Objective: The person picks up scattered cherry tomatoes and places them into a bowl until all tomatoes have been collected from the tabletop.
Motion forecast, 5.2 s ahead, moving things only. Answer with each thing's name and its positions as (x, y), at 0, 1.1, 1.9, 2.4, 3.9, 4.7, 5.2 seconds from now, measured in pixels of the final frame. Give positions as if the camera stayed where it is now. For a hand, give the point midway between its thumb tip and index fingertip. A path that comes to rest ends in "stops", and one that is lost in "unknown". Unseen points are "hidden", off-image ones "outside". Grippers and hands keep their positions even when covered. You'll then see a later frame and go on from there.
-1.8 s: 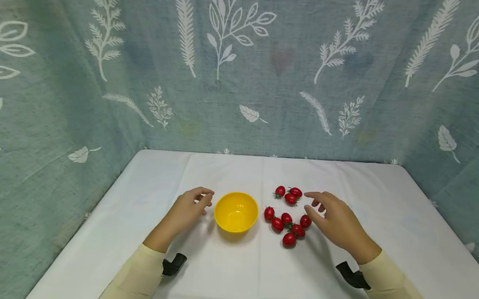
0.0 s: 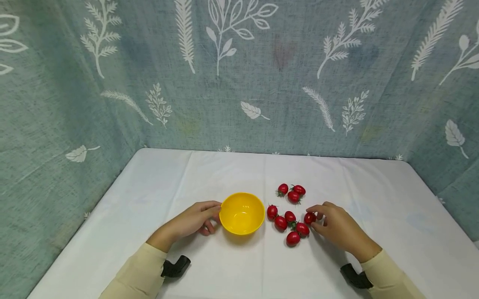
red cherry tomato: (310, 218) (310, 220) (312, 219) (308, 215) (255, 213) (247, 214) (245, 216)
right hand: (300, 220) (300, 223) (300, 221) (297, 218) (244, 214) (235, 217) (235, 218)

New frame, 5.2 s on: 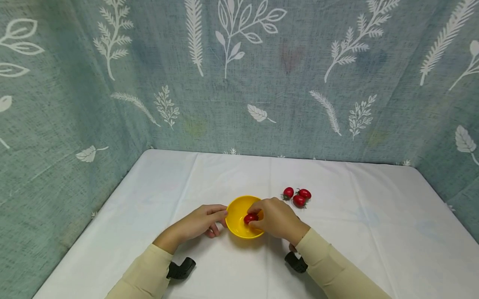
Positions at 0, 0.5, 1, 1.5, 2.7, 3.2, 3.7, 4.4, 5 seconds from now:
right hand: (240, 220) (240, 219) (252, 212) (271, 213) (275, 228) (277, 227) (276, 227) stops

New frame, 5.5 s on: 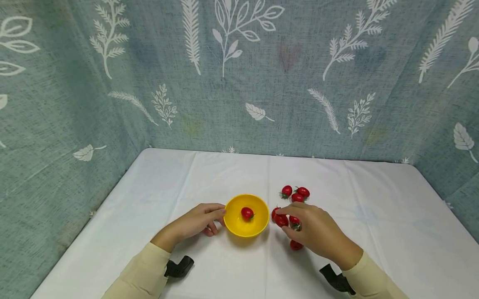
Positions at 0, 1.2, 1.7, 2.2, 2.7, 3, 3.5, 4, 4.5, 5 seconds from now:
red cherry tomato: (281, 220) (255, 212) (252, 214) (249, 217) stops
right hand: (270, 222) (244, 214) (240, 216) (239, 218) (240, 217) (252, 214) (265, 216) (264, 213) (265, 215) (264, 219)

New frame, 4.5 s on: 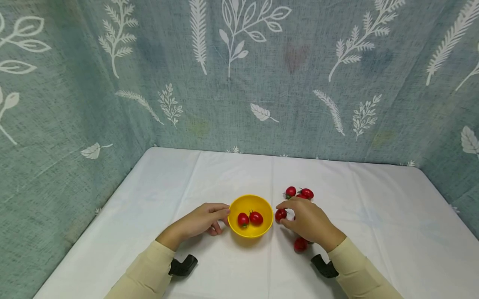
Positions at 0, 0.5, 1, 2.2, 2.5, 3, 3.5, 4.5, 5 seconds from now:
red cherry tomato: (281, 215) (282, 217) (281, 216) (276, 205) (271, 210) (264, 216) (263, 216) (256, 217) (254, 218)
right hand: (269, 216) (269, 219) (268, 219) (265, 207) (259, 212) (254, 217) (252, 218) (245, 218) (244, 220)

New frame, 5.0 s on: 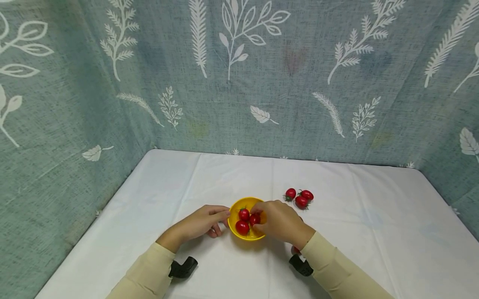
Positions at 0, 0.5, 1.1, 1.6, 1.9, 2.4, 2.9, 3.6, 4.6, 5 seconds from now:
red cherry tomato: hidden hidden hidden (312, 237) (313, 238) (312, 238) (314, 238) (310, 230) (270, 218) (256, 216)
right hand: (244, 222) (247, 217) (273, 223) (294, 234) (298, 237) (299, 240) (300, 241) (296, 232) (257, 221) (244, 219)

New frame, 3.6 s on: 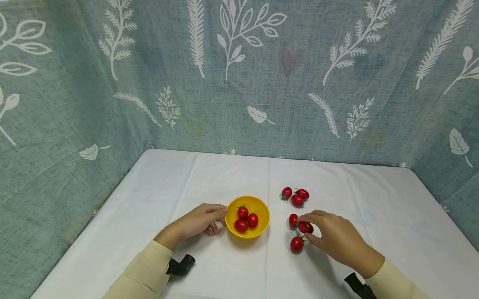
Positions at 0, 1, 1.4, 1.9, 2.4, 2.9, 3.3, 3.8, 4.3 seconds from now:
red cherry tomato: (305, 228) (267, 216) (253, 214) (247, 216) stops
right hand: (292, 229) (254, 219) (242, 217) (235, 219) (235, 219) (237, 219) (250, 218) (271, 219) (281, 220)

